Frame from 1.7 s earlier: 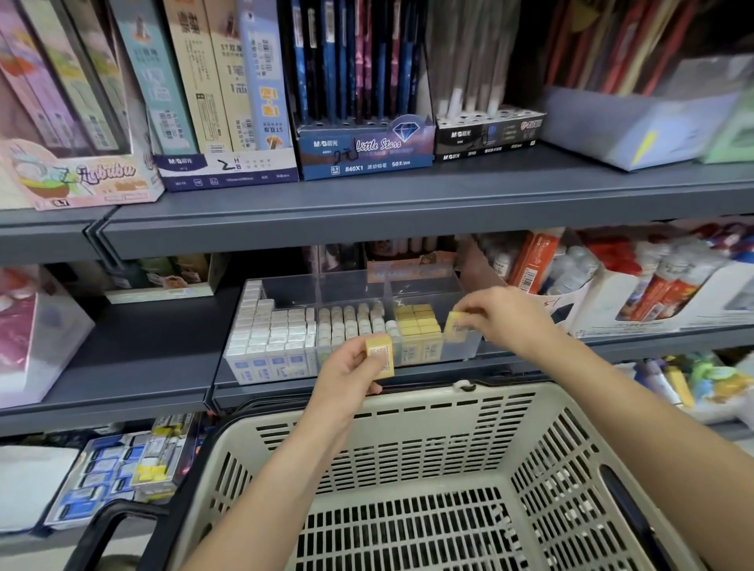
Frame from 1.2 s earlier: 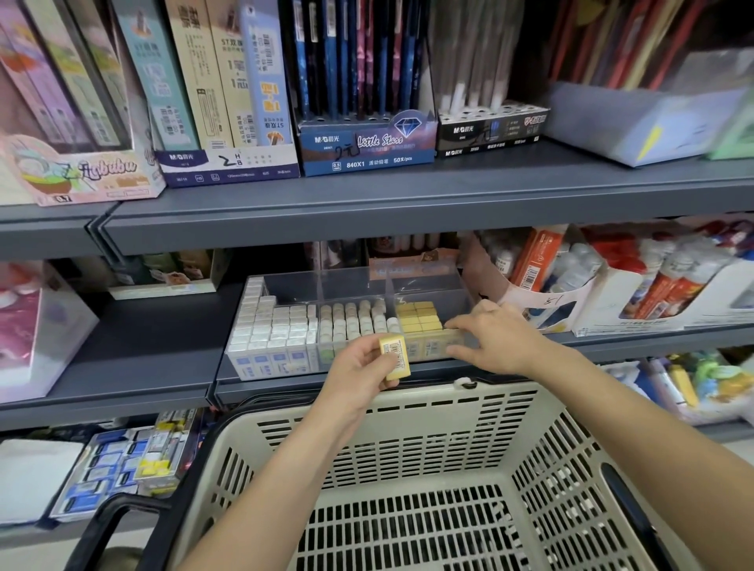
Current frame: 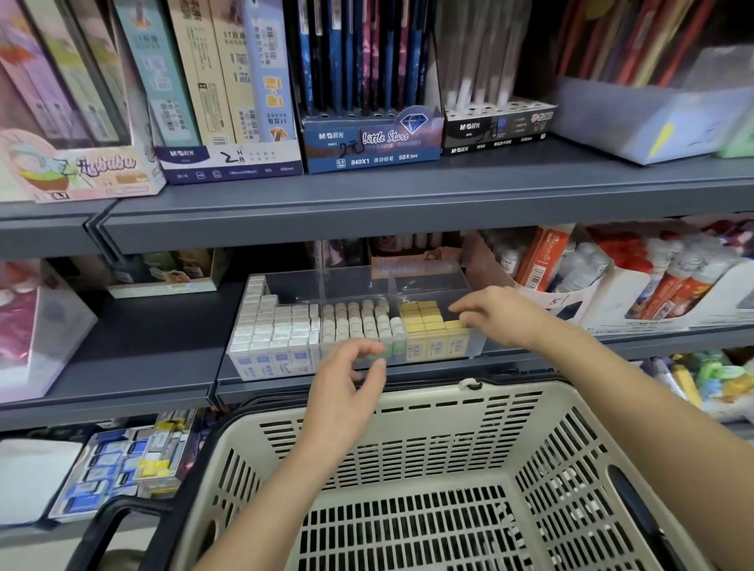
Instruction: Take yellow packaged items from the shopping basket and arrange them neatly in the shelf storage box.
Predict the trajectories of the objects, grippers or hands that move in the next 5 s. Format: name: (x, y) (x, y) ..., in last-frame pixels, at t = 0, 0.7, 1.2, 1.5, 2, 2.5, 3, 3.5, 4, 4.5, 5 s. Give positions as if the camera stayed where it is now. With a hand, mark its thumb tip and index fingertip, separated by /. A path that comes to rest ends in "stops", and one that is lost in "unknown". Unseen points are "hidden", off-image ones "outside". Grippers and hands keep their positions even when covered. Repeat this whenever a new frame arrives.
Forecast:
yellow packaged eraser: hidden hidden outside outside outside (365, 548) (380, 560) (378, 552) (367, 548) (367, 555) (371, 544)
yellow packaged eraser: hidden outside outside outside outside outside outside outside outside outside (382, 549)
yellow packaged eraser: hidden outside outside outside outside outside outside outside outside outside (393, 564)
left hand: (386, 365)/(392, 353) outside outside (411, 560)/(423, 567) (422, 548)/outside (396, 564)/(392, 558) outside outside/(414, 565) outside/(397, 564) outside/(401, 570) outside/(409, 562)
right hand: (460, 312)/(449, 302) outside outside outside/(416, 551) (415, 536)/(418, 565) outside outside (419, 570)/(409, 548) outside outside outside

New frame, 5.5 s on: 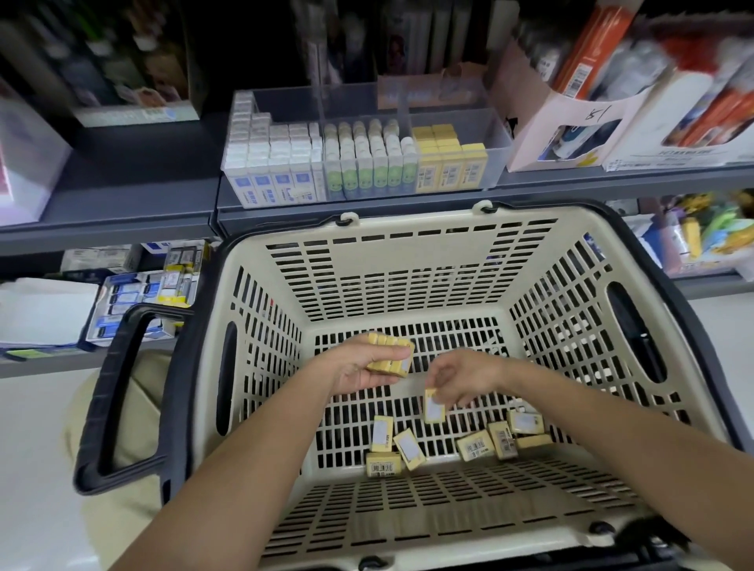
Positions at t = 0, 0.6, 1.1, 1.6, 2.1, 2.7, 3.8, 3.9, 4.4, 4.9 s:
yellow packaged eraser: (373, 341) (389, 244) (378, 189) (359, 171) (358, 168) (374, 161) (364, 164) (367, 161) (364, 165) (365, 177)
yellow packaged eraser: (384, 344) (400, 246) (390, 193) (372, 175) (372, 171) (388, 163) (377, 166) (381, 163) (381, 168) (392, 184)
yellow packaged eraser: (394, 347) (413, 247) (407, 193) (387, 170) (386, 166) (405, 160) (395, 165) (400, 163) (490, 84) (465, 118)
yellow packaged eraser: (404, 356) (430, 250) (431, 188) (405, 159) (403, 151) (473, 107) (470, 107) hidden hidden hidden
yellow packaged eraser: (434, 405) (458, 254) (468, 196) (474, 130) hidden hidden hidden hidden hidden hidden
left hand: (413, 357)/(406, 346) (440, 262)/(427, 246) (434, 206)/(415, 188) (414, 184)/(397, 170) (412, 173)/(401, 164) (422, 173)/(406, 154) (412, 175)/(400, 159) (415, 167)/(406, 158) (403, 168)/(402, 159) (397, 172)/(397, 161)
right hand: (431, 401)/(425, 390) (468, 262)/(461, 243) (482, 201)/(473, 173) (478, 128)/(461, 125) (437, 122)/(429, 120) (482, 117)/(471, 102) (458, 118)/(447, 113) (436, 124)/(424, 121) (502, 81)/(491, 69) (471, 117)/(464, 111)

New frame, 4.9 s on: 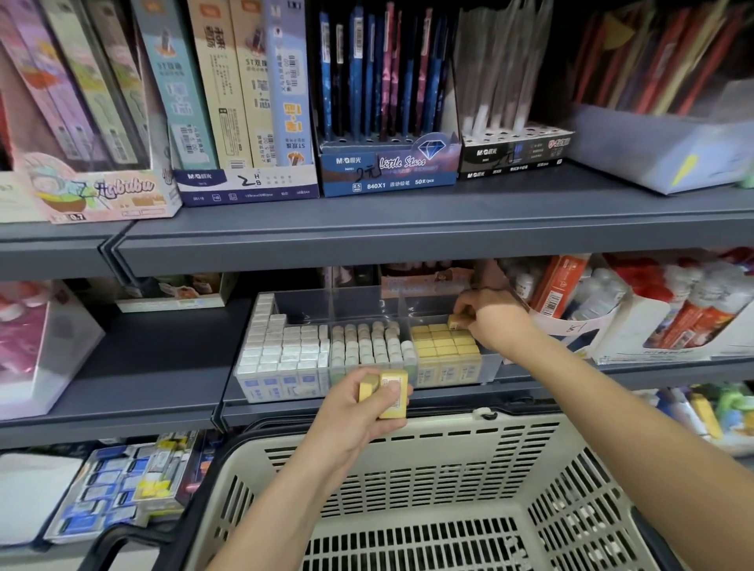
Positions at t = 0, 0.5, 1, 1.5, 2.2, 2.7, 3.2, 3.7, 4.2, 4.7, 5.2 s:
yellow packaged eraser: (366, 391) (366, 386) (354, 368) (360, 350) (420, 319) (418, 309) (417, 313) stops
yellow packaged eraser: (392, 394) (395, 387) (423, 327) (419, 320) hidden hidden hidden hidden hidden hidden hidden
left hand: (398, 385)/(397, 371) (401, 388)/(395, 369) (378, 357)/(379, 349) (367, 357)/(366, 333) (370, 355)/(372, 331) (356, 364)/(352, 333) (350, 365)/(356, 340) (433, 559)/(433, 539) outside outside outside
right hand: (464, 318)/(457, 311) (446, 324)/(442, 325) (425, 318)/(426, 308) (423, 308)/(414, 316) (429, 309)/(426, 302) (424, 302)/(415, 305) (409, 318)/(405, 306) (444, 557)/(447, 561) outside outside outside

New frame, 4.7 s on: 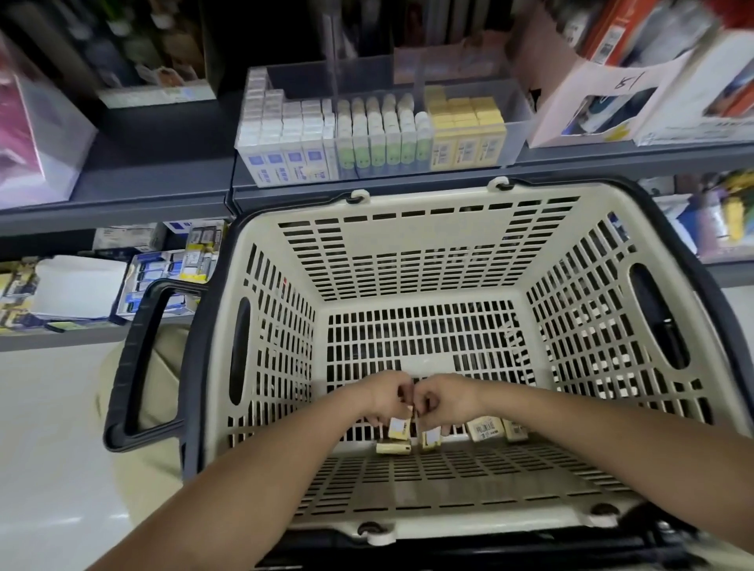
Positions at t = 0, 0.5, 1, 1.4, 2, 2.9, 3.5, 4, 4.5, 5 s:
yellow packaged eraser: (401, 424) (385, 389) (367, 346) (361, 344) (385, 356) (392, 353) (389, 354) (383, 357) (387, 306) (400, 239)
yellow packaged eraser: (431, 436) (412, 368) (387, 344) (376, 348) (401, 359) (407, 357) (404, 357) (394, 357) (399, 304) (415, 239)
yellow packaged eraser: (394, 447) (394, 447) (394, 447) (391, 433) (422, 345) (425, 343) (422, 345) (406, 355) (411, 303) (429, 240)
yellow packaged eraser: (538, 404) (538, 404) (538, 404) (538, 404) (538, 404) (527, 413) (497, 432) (426, 349) (423, 312) (441, 256)
yellow packaged eraser: (542, 425) (542, 425) (542, 425) (542, 425) (542, 425) (542, 425) (490, 388) (439, 352) (445, 312) (473, 249)
left hand: (411, 408)/(413, 399) (413, 349)/(417, 359) (395, 333)/(408, 332) (385, 312)/(402, 338) (422, 342)/(432, 353) (428, 344)/(433, 329) (427, 346)/(433, 334) (425, 347)/(430, 356) (424, 316)/(428, 310) (443, 274)/(435, 233)
right hand: (417, 428)/(418, 417) (431, 368)/(416, 357) (410, 397)/(411, 389) (400, 434)/(400, 425) (431, 336)/(430, 324) (538, 430)/(507, 396) (507, 442)/(499, 427) (446, 368)/(425, 345) (452, 318)/(444, 301) (481, 258)/(471, 237)

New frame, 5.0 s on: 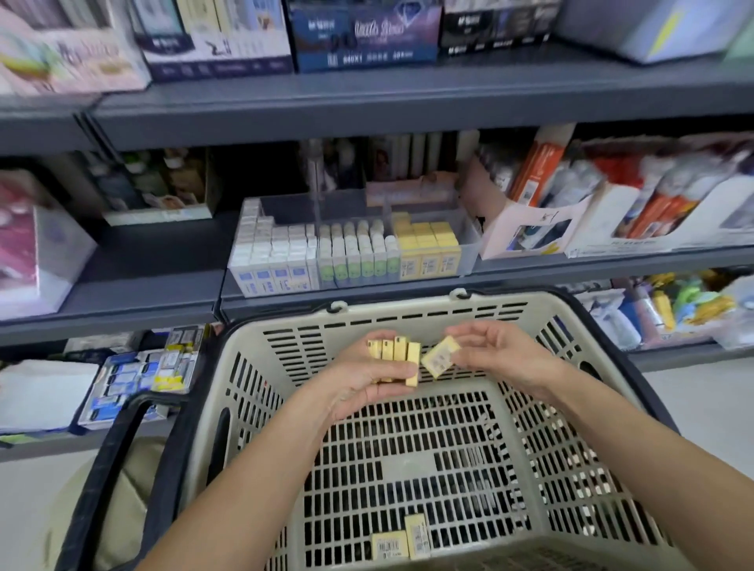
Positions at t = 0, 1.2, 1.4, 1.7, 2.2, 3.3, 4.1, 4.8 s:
yellow packaged eraser: (375, 351) (341, 254) (339, 254) (340, 256) (339, 257) (340, 256) (328, 253) (332, 260)
yellow packaged eraser: (388, 351) (353, 250) (351, 250) (354, 253) (352, 253) (354, 251) (343, 256) (345, 261)
yellow packaged eraser: (401, 350) (363, 242) (362, 242) (365, 245) (364, 245) (367, 239) (373, 237) (398, 195)
yellow packaged eraser: (412, 361) (373, 251) (373, 250) (377, 256) (397, 215) (388, 190) (388, 190) hidden
yellow packaged eraser: (439, 357) (397, 204) (392, 200) (392, 200) hidden hidden hidden hidden
left hand: (416, 377)/(407, 337) (375, 261)/(360, 229) (376, 260)/(360, 230) (379, 266)/(365, 235) (375, 264)/(362, 236) (379, 263)/(368, 232) (359, 239)/(364, 243) (359, 261)/(354, 240)
right hand: (449, 360)/(439, 340) (407, 207)/(394, 211) (394, 193)/(389, 198) (369, 241)/(372, 243) (405, 220)/(399, 206) (358, 232)/(359, 231) (384, 234)/(372, 221) (401, 193)/(403, 186)

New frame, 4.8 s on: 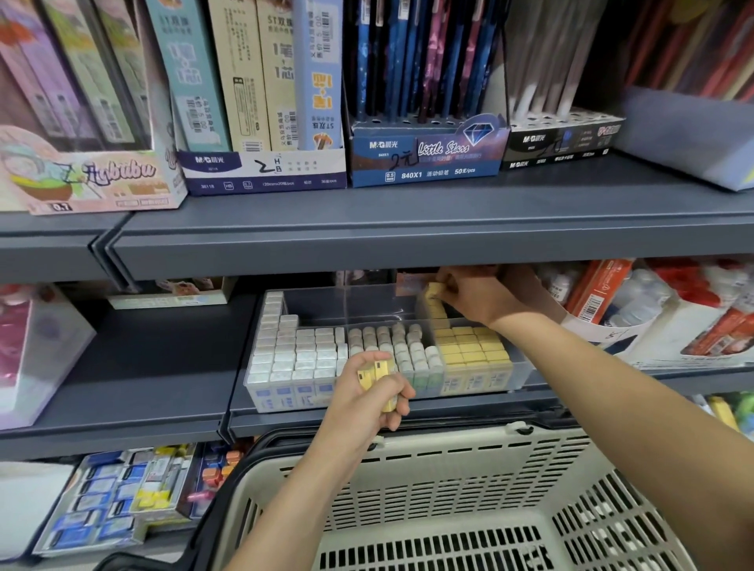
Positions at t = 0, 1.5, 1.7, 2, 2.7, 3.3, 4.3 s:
yellow packaged eraser: (368, 378) (372, 390) (377, 395) (385, 368) (424, 355) (459, 314) hidden
yellow packaged eraser: (383, 380) (455, 310) (468, 299) (460, 322) hidden hidden hidden
left hand: (399, 382)/(393, 354) (399, 375)/(393, 368) (395, 379)/(396, 376) (398, 378)/(404, 352) (393, 374)/(389, 359) (380, 381)/(373, 354) outside
right hand: (439, 291)/(440, 282) (471, 308)/(464, 294) (477, 294)/(463, 288) (465, 305)/(450, 317) (437, 339)/(433, 332) (465, 303)/(449, 309) outside

